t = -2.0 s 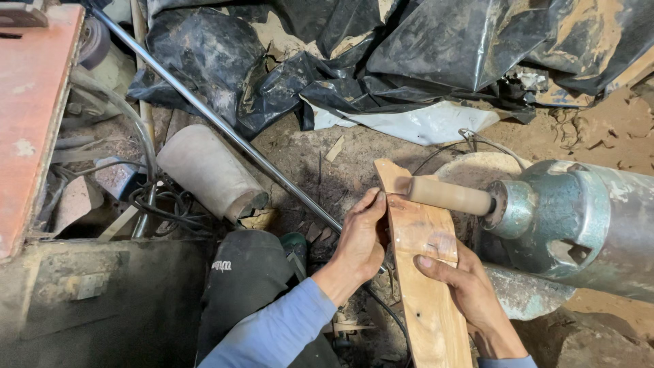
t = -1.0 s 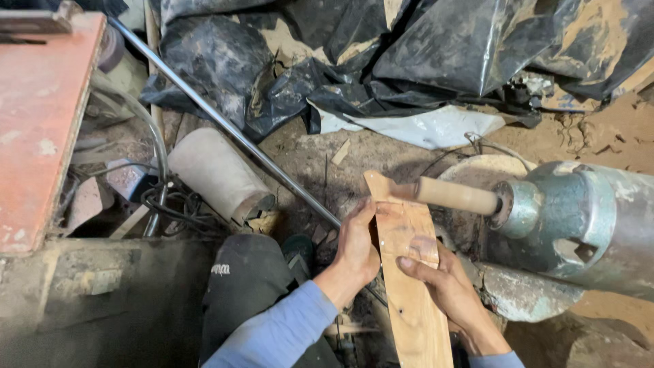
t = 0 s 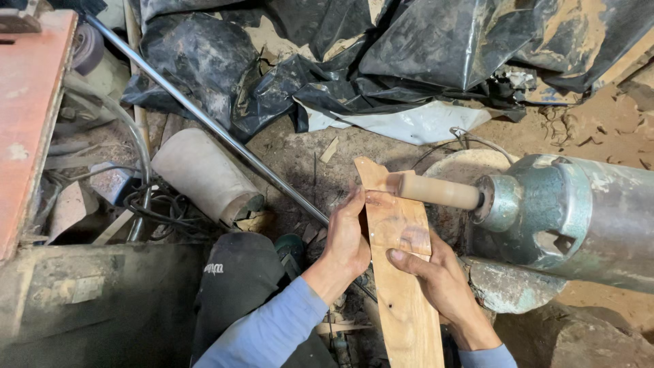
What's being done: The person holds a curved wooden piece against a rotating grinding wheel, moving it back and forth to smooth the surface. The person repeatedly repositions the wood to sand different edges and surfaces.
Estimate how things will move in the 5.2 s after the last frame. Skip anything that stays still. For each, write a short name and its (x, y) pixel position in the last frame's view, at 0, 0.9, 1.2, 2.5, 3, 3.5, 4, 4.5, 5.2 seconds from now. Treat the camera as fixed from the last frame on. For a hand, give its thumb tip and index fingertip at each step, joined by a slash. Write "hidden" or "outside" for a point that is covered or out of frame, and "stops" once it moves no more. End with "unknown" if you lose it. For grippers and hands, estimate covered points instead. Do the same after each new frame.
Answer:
curved wooden piece: (403, 278) (400, 283) (401, 279) (430, 282) (434, 282) (431, 281) (437, 283) (422, 277) (434, 280)
left hand: (358, 189)/(384, 199) (364, 193)/(382, 196) (370, 196)/(384, 189) (395, 196)/(408, 187) (400, 198)/(412, 192) (398, 197)/(411, 189) (405, 198)/(416, 195) (387, 192)/(400, 185) (400, 197)/(412, 190)
right hand: (396, 255)/(393, 225) (394, 261)/(392, 237) (395, 260)/(398, 232) (426, 258)/(419, 235) (429, 259)/(424, 236) (427, 258)/(421, 236) (433, 260)/(427, 238) (418, 256)/(412, 232) (430, 260)/(425, 237)

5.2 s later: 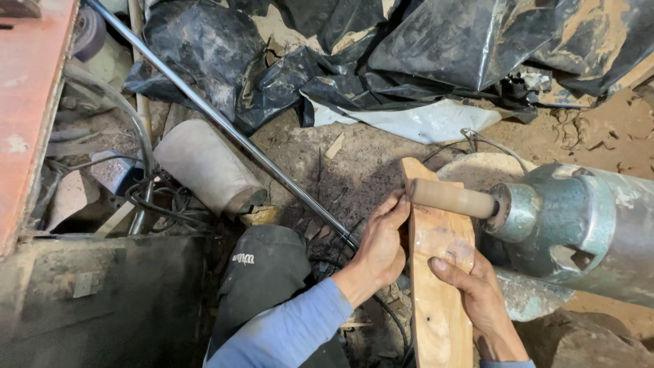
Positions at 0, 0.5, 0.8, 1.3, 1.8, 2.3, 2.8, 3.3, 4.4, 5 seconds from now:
curved wooden piece: (439, 285) (398, 305) (392, 312) (408, 285) (423, 277) (407, 277) (418, 278) (418, 259) (433, 263) (430, 263)
left hand: (407, 200)/(420, 194) (369, 226)/(376, 218) (378, 238)/(361, 215) (369, 200)/(390, 196) (387, 186)/(409, 185) (369, 185)/(394, 184) (380, 183)/(406, 184) (383, 172)/(405, 168) (393, 165)/(441, 174) (384, 165)/(437, 170)
right hand: (436, 264)/(430, 240) (391, 287)/(391, 269) (387, 296)/(388, 266) (399, 268)/(399, 238) (414, 255)/(413, 227) (397, 252)/(398, 219) (409, 251)/(409, 221) (412, 237)/(407, 215) (425, 247)/(427, 221) (420, 247)/(423, 218)

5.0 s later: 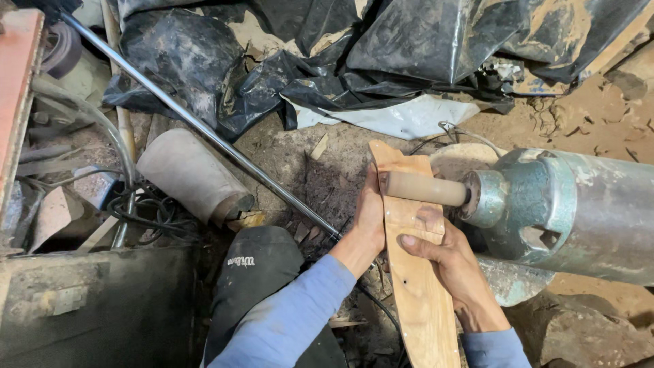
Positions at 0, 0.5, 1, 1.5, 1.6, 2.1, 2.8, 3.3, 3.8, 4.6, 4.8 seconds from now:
curved wooden piece: (417, 258) (424, 263) (419, 268) (415, 272) (417, 268) (431, 262) (434, 267) (434, 257) (436, 275) (435, 256) (434, 264)
left hand: (368, 163)/(420, 166) (376, 169)/(411, 169) (374, 174)/(410, 176) (372, 179)/(410, 180) (372, 175)/(409, 177) (385, 171)/(423, 174) (389, 174)/(429, 178) (393, 165)/(442, 175) (392, 177)/(440, 179) (388, 163)/(438, 173) (388, 175)/(428, 179)
right hand: (405, 242)/(407, 213) (411, 248)/(415, 218) (409, 253)/(411, 221) (403, 261)/(406, 228) (405, 254)/(408, 222) (418, 248)/(417, 223) (422, 256)/(424, 229) (424, 247)/(420, 223) (428, 265)/(426, 240) (425, 244)/(421, 222) (423, 253)/(418, 230)

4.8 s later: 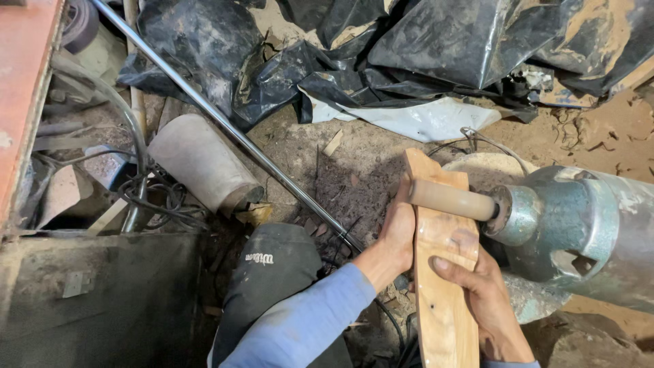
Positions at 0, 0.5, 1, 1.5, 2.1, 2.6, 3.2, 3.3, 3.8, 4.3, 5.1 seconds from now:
curved wooden piece: (446, 272) (408, 285) (405, 290) (420, 259) (429, 263) (433, 256) (410, 246) (409, 247) (402, 248) (403, 264) (414, 257)
left hand: (403, 178)/(443, 184) (365, 189)/(404, 197) (365, 188)/(393, 194) (378, 162)/(411, 170) (385, 165)/(418, 171) (388, 159)/(423, 166) (363, 155)/(399, 163) (366, 153)/(402, 161) (359, 155)/(394, 162) (362, 170)/(392, 174) (376, 162)/(407, 175)
right hand: (436, 261)/(431, 237) (398, 281)/(403, 256) (392, 285)/(396, 254) (411, 260)/(405, 237) (421, 261)/(420, 226) (423, 257)/(420, 225) (400, 249)/(396, 219) (399, 247)/(397, 219) (389, 249)/(388, 219) (392, 265)/(390, 236) (403, 257)/(402, 230)

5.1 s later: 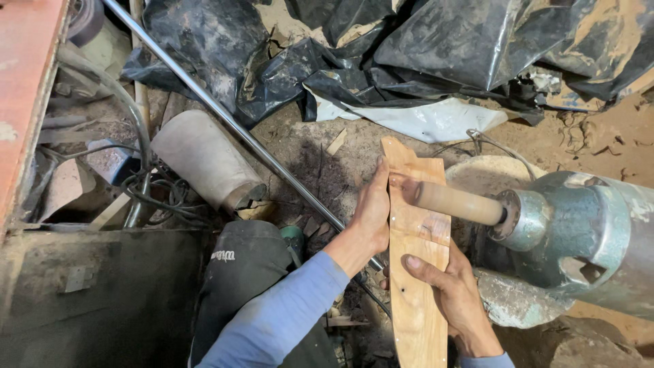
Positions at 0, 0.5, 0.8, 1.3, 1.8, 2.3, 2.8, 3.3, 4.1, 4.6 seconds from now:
curved wooden piece: (419, 258) (415, 283) (396, 305) (400, 313) (411, 314) (347, 333) (360, 191) (413, 161) (416, 147) (417, 143)
left hand: (381, 160)/(413, 174) (371, 182)/(401, 197) (338, 202)/(376, 201) (383, 260)/(390, 227) (328, 222)/(383, 220) (313, 268)/(337, 294) (344, 255)/(358, 210) (378, 170)/(413, 175) (386, 151)/(422, 153) (386, 153)/(420, 153)
right hand: (408, 257)/(407, 230) (404, 287)/(402, 258) (388, 312)/(388, 272) (401, 309)/(403, 279) (420, 301)/(406, 274) (353, 324)/(359, 286) (387, 292)/(366, 278) (430, 254)/(422, 250) (436, 223)/(436, 232) (436, 225)/(434, 230)

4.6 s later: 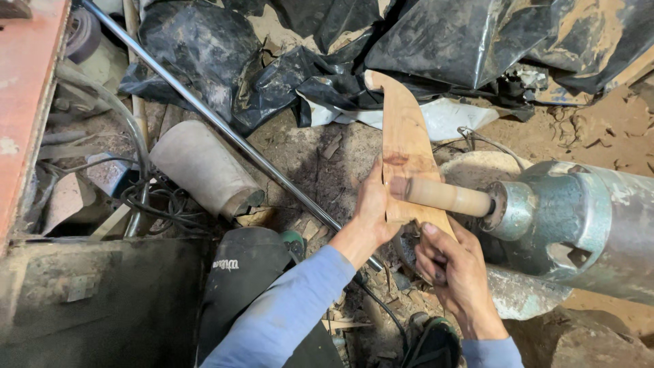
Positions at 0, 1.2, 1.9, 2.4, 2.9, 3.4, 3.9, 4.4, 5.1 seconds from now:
curved wooden piece: (408, 148) (370, 176) (356, 169) (300, 253) (385, 326) (428, 301) (440, 286) (434, 299) (421, 300)
left hand: (378, 159)/(411, 158) (343, 194)/(365, 191) (343, 196)/(348, 192) (347, 301)/(345, 259) (407, 282)/(406, 254) (402, 224)/(422, 221) (413, 205)/(431, 195) (411, 218)/(431, 217) (401, 221)/(420, 221)
right hand: (429, 229)/(428, 234) (378, 299)/(391, 269) (404, 275)/(395, 251) (406, 263)/(391, 248) (425, 267)/(419, 240) (439, 260)/(436, 235) (450, 236)/(442, 221) (448, 253)/(441, 230) (437, 256)/(432, 232)

